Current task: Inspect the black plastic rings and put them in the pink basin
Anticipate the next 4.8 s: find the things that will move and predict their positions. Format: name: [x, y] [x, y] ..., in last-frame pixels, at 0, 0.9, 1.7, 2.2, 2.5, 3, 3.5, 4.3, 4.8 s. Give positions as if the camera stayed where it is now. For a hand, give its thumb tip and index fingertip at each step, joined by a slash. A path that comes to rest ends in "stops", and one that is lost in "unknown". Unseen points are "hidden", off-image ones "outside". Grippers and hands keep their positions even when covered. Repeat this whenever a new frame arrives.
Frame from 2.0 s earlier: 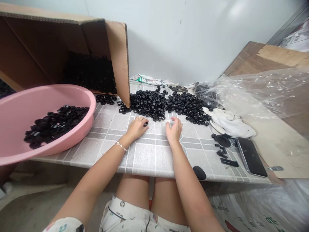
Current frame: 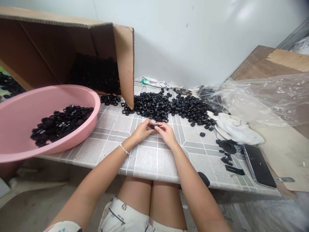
right hand: [155, 127]/[154, 124] [157, 127]/[156, 126] [157, 125]/[158, 128] [158, 125]/[159, 129] stops

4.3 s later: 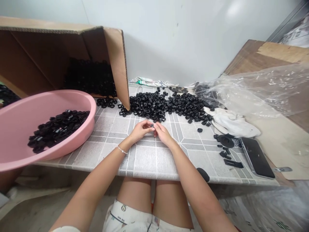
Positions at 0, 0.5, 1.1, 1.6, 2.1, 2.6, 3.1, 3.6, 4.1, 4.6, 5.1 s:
black plastic ring: [153, 126] [153, 127] [153, 126] [147, 116] hidden hidden hidden hidden hidden hidden hidden
small black plastic insert: [200, 130] [200, 130] [200, 130] [200, 130] [200, 130] [185, 125] [169, 120] [159, 125] [157, 124] hidden hidden
left hand: [155, 129]/[153, 126] [155, 128]/[152, 127] [153, 126]/[153, 128] [146, 119]/[145, 113] [101, 101]/[105, 99] [156, 130]/[159, 122] [154, 127]/[156, 126] [157, 129]/[156, 127] [153, 128]/[157, 125] [154, 127]/[155, 124] [156, 129]/[153, 126]
right hand: [154, 123]/[153, 130] [154, 124]/[154, 131] [153, 124]/[154, 130] [162, 118]/[159, 128] [163, 121]/[163, 122] [189, 128]/[192, 125] [171, 119]/[171, 118] [159, 123]/[159, 122] [159, 124]/[159, 121] [156, 127]/[156, 124] [155, 128]/[156, 125]

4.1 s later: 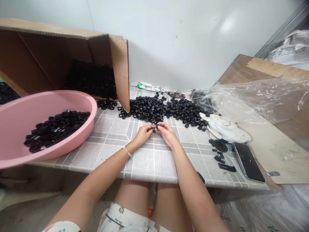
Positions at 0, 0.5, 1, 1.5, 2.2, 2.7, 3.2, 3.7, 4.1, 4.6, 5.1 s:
black plastic ring: [154, 130] [154, 128] [153, 127] [154, 128] [152, 125] [152, 125] [154, 129] [154, 128] [110, 100] hidden hidden
left hand: [152, 131]/[157, 128] [153, 130]/[154, 127] [155, 131]/[153, 128] [156, 132]/[152, 130] [152, 125]/[149, 123] [152, 125]/[148, 124] [156, 127]/[153, 130] [157, 133]/[157, 130] [111, 103]/[113, 100] [135, 113]/[138, 113] [152, 132]/[155, 131]
right hand: [158, 127]/[158, 124] [155, 130]/[156, 127] [155, 130]/[155, 128] [155, 128]/[155, 130] [159, 123]/[156, 122] [160, 123]/[157, 128] [155, 128]/[154, 130] [158, 124]/[154, 131] [160, 123]/[155, 128] [165, 123]/[164, 125] [182, 129]/[186, 123]

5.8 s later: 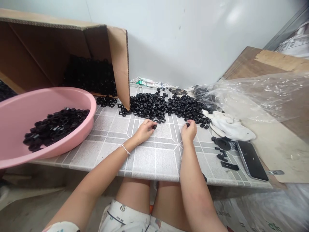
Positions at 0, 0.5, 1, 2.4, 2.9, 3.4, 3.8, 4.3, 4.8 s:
black plastic ring: [154, 126] [152, 126] [154, 126] [154, 126] [155, 127] [110, 99] [80, 104] hidden hidden
small black plastic insert: [188, 124] [155, 125] hidden hidden hidden hidden hidden hidden hidden
left hand: [153, 130]/[158, 125] [155, 130]/[153, 125] [156, 131]/[153, 125] [156, 131]/[155, 126] [156, 132]/[156, 128] [116, 103]/[109, 97] [80, 106]/[79, 96] [108, 103]/[106, 93] [157, 133]/[159, 125]
right hand: [184, 125]/[185, 121] [154, 128]/[155, 125] [163, 120]/[159, 127] [155, 126]/[155, 127] [157, 125]/[155, 130] [163, 120]/[160, 122] [160, 122]/[159, 121] [165, 122]/[163, 120] [179, 123]/[181, 118]

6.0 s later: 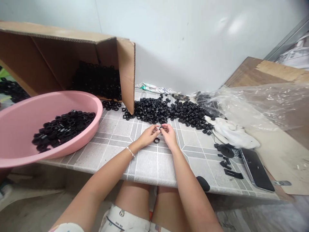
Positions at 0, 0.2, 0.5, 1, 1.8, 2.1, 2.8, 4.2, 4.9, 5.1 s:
black plastic ring: [157, 140] [157, 141] [154, 132] [153, 130] [158, 131] [155, 129] [151, 127] [157, 130] stops
small black plastic insert: [161, 128] [170, 127] [158, 131] hidden hidden hidden hidden hidden hidden hidden
left hand: [159, 132]/[160, 127] [159, 147]/[160, 136] [157, 135]/[157, 132] [157, 134]/[154, 130] [160, 135]/[157, 132] [158, 132]/[154, 129] [155, 130]/[153, 128] [158, 131]/[156, 130] [159, 133]/[155, 133] [159, 133]/[155, 133]
right hand: [161, 128]/[162, 126] [169, 125]/[170, 125] [160, 131]/[160, 128] [156, 131]/[157, 129] [165, 124]/[160, 135] [163, 124]/[158, 127] [154, 161]/[152, 149] [159, 131]/[159, 128] [156, 133]/[157, 131] [156, 133]/[157, 131]

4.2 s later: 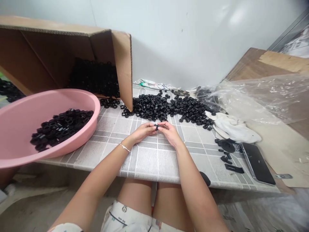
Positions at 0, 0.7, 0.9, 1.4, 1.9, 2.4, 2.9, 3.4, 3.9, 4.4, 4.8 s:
black plastic ring: [156, 127] [155, 129] [155, 129] [157, 125] [153, 122] [153, 123] [155, 125] [156, 128] [157, 125] [96, 99] hidden
left hand: [157, 128]/[155, 128] [158, 130]/[154, 130] [158, 130]/[155, 130] [157, 127]/[156, 125] [154, 124]/[151, 121] [154, 124]/[151, 121] [156, 126]/[154, 124] [158, 128]/[158, 128] [157, 125]/[156, 123] [100, 102]/[101, 96] [104, 101]/[107, 97]
right hand: [158, 128]/[158, 125] [156, 130]/[156, 128] [156, 130]/[157, 129] [164, 121]/[159, 127] [158, 125]/[157, 120] [158, 126]/[159, 124] [157, 125]/[156, 123] [157, 126]/[158, 130] [167, 119]/[160, 126] [156, 128]/[156, 131] [157, 128]/[157, 130]

